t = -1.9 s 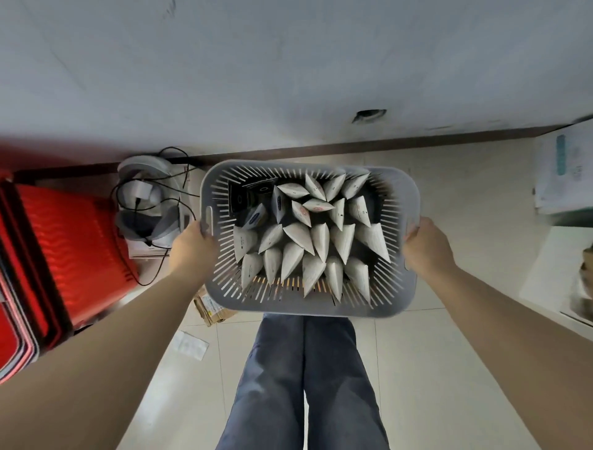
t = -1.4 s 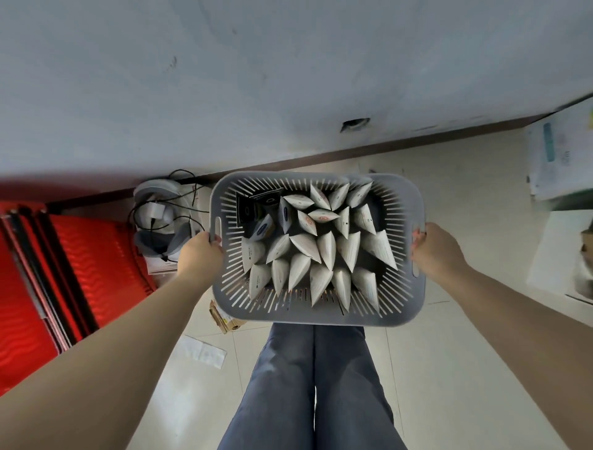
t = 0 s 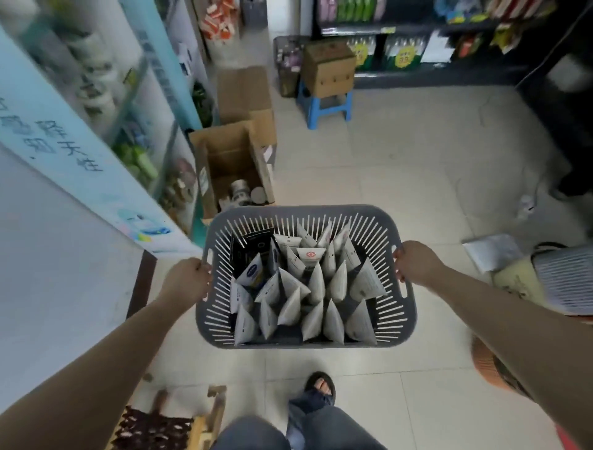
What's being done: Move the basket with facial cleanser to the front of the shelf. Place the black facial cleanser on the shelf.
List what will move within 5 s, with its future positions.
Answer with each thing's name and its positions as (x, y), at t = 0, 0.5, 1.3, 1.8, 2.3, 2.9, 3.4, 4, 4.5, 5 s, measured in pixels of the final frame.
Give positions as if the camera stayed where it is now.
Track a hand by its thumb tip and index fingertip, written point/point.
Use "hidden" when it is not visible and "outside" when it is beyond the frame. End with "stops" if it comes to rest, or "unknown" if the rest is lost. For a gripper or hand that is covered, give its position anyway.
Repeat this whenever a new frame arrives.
gray slotted plastic basket: (307, 276) (380, 170) (397, 50) (392, 13) outside outside (342, 5) (336, 12) (336, 1) outside
black cleanser tube with purple stripe: (238, 252) (238, 252) (238, 252) (238, 252) (238, 252) (238, 252) (238, 252) (238, 252) (238, 252) outside
black cleanser tube with red stripe: (259, 244) (259, 244) (259, 244) (259, 244) (259, 244) (259, 244) (259, 244) (259, 244) (259, 244) outside
left hand: (203, 267)/(209, 280) (303, 150)/(305, 158) (333, 49)/(336, 52) (344, 11)/(346, 12) outside outside (308, 5)/(310, 11) (304, 12)/(304, 16) outside/(303, 1) outside/(309, 2)
right hand: (399, 262)/(396, 265) (461, 178)/(454, 187) (453, 54)/(451, 63) (439, 20)/(437, 25) outside outside (372, 2)/(372, 5) (365, 7)/(365, 11) outside outside

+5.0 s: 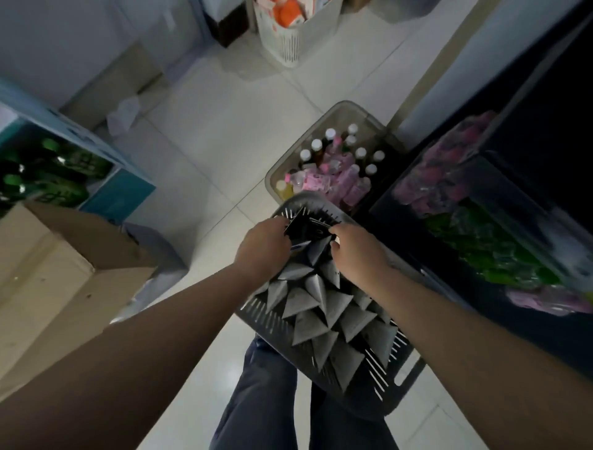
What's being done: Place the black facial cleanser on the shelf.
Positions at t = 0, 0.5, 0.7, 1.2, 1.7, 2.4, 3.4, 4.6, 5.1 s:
black cleanser tube with purple stripe: (295, 228) (296, 238) (296, 238) (294, 230) (334, 177) outside hidden hidden hidden
black cleanser tube with red stripe: (319, 230) (313, 236) (310, 236) (321, 229) (396, 199) outside hidden hidden hidden
left hand: (281, 234)/(287, 227) (287, 231)/(290, 223) (286, 230)/(290, 222) (279, 226)/(287, 215) (342, 173)/(355, 168) unknown
right hand: (332, 237)/(330, 228) (329, 225)/(322, 228) (329, 228)/(320, 231) (349, 225)/(341, 230) (507, 234)/(479, 231) unknown

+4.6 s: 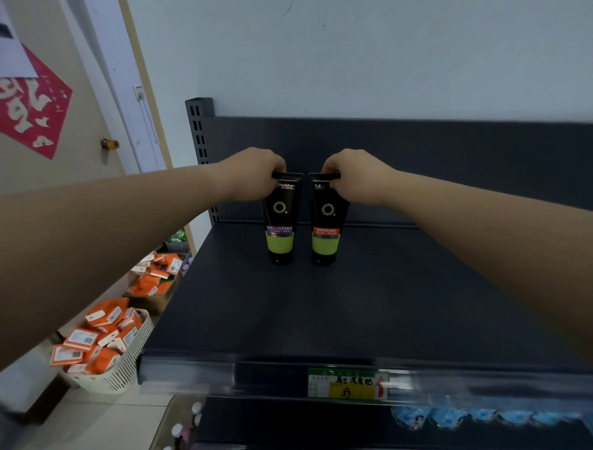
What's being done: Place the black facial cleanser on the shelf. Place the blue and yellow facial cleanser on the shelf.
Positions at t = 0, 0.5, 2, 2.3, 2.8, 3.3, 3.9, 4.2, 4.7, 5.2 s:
black cleanser tube with purple stripe: (281, 219) (282, 219) hidden hidden hidden hidden hidden hidden (285, 190) (285, 190)
black cleanser tube with red stripe: (327, 219) (328, 220) hidden hidden hidden hidden hidden hidden (325, 194) (325, 194)
left hand: (275, 176)/(279, 180) (265, 187)/(265, 167) outside outside outside outside outside outside outside (63, 380)/(99, 368)
right hand: (336, 179)/(323, 179) (314, 178)/(305, 158) outside outside outside outside outside outside outside (207, 383)/(208, 385)

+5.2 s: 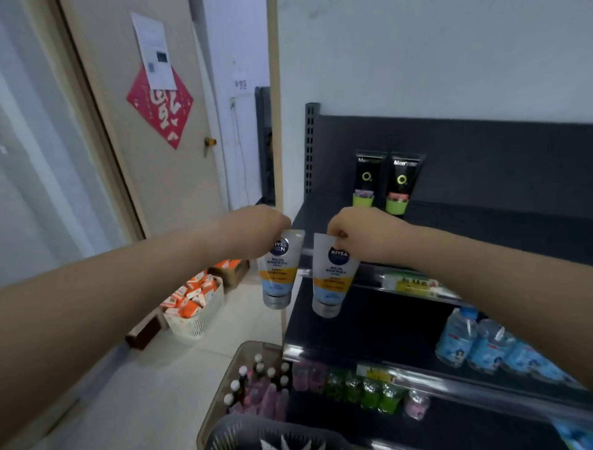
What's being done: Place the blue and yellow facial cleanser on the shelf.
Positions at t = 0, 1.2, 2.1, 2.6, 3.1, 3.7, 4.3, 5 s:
blue and yellow Nivea cleanser tube: (279, 269) (366, 196) (366, 200) (366, 200) (368, 199) (365, 206) stops
blue and yellow Nivea cleanser tube: (333, 275) (410, 201) (403, 204) (403, 204) (403, 204) (400, 209) stops
left hand: (275, 228)/(283, 232) (365, 167)/(366, 171) (363, 171)/(368, 176) (364, 172)/(368, 175) (369, 171)/(370, 171) (325, 178)/(326, 150) (200, 300)/(188, 259) outside/(186, 427)
right hand: (343, 237)/(339, 245) (419, 171)/(414, 177) (412, 177)/(405, 180) (409, 178)/(404, 180) (408, 174)/(401, 175) (338, 180)/(333, 153) (209, 299)/(196, 260) (217, 428)/(198, 401)

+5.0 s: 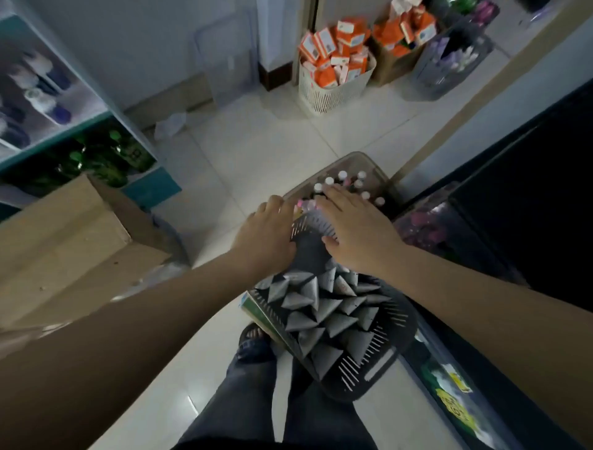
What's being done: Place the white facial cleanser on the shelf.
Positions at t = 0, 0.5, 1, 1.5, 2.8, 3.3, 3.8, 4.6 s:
white cleanser tube: (264, 282) (266, 282) (268, 282) (268, 278) (393, 314) outside hidden hidden
white cleanser tube: (298, 277) (298, 277) (294, 275) (295, 274) (439, 326) outside hidden hidden
left hand: (294, 240)/(292, 204) (272, 282)/(270, 271) (262, 278)/(267, 275) (260, 278)/(266, 276) (379, 268)/(390, 274) outside unknown
right hand: (323, 232)/(317, 191) (302, 273)/(296, 252) (299, 272)/(297, 270) (301, 266)/(302, 268) (487, 325)/(475, 324) outside unknown

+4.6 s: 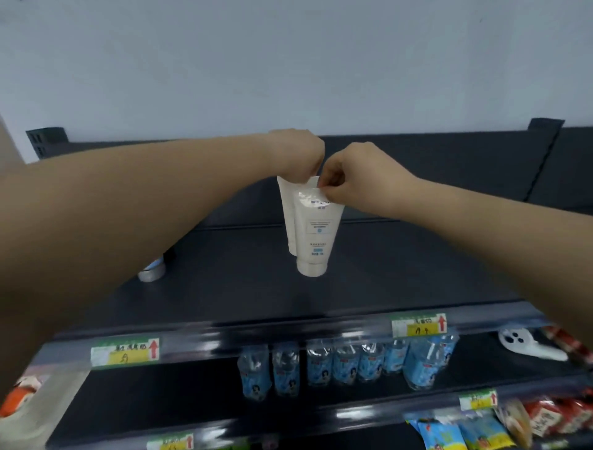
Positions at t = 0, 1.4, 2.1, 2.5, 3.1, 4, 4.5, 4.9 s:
white cleanser tube: (291, 215) (285, 209) (284, 209) (284, 209) (284, 191) hidden hidden hidden
white cleanser tube: (317, 232) (291, 221) (290, 221) (290, 220) (295, 226) hidden hidden hidden
left hand: (303, 163)/(299, 171) (295, 179)/(293, 183) (297, 185)/(290, 185) (296, 186)/(290, 187) (257, 201)/(254, 171) outside outside outside
right hand: (328, 187)/(321, 192) (302, 191)/(297, 195) (301, 191)/(295, 194) (299, 194)/(296, 189) (277, 196)/(276, 170) outside outside outside

